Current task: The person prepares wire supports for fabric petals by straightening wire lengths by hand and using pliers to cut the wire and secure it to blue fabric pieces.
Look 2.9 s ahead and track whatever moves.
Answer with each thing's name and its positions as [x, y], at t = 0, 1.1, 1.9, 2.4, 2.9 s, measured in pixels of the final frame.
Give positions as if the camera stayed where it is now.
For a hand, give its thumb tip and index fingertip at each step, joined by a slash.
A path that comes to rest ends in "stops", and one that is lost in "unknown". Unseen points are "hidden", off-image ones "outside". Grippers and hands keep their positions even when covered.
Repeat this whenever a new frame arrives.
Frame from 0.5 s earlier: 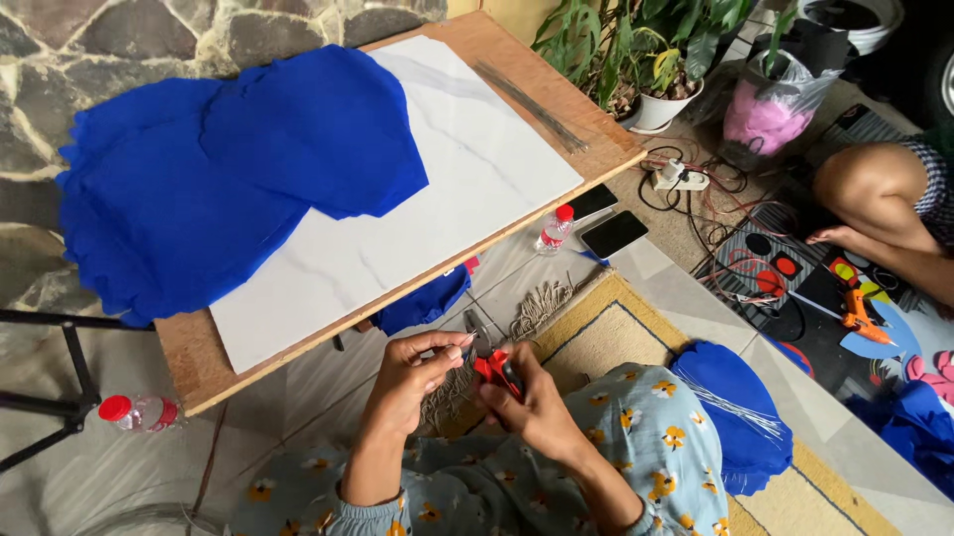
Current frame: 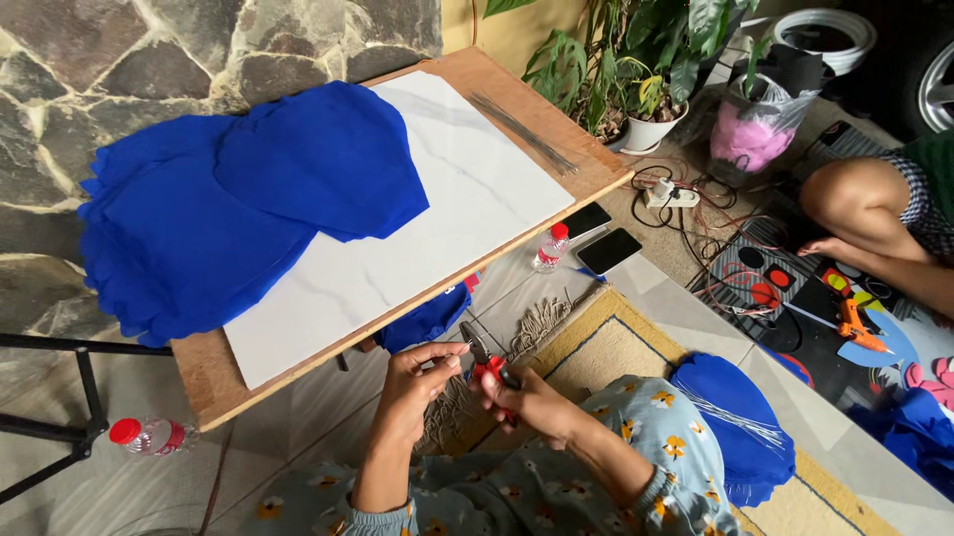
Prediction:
red-handled pliers: [486, 366] [514, 385] [517, 379] [541, 381] [535, 384]
thin wire piece: [459, 351] [483, 371] [496, 360] [518, 367] [503, 359]
left hand: [458, 362]/[464, 346] [474, 382]/[486, 373] [485, 371]/[498, 361] [508, 378]/[519, 367] [495, 377]/[503, 362]
right hand: [481, 376]/[476, 394] [504, 400]/[530, 417] [505, 390]/[516, 413] [526, 393]/[538, 416] [539, 395]/[539, 430]

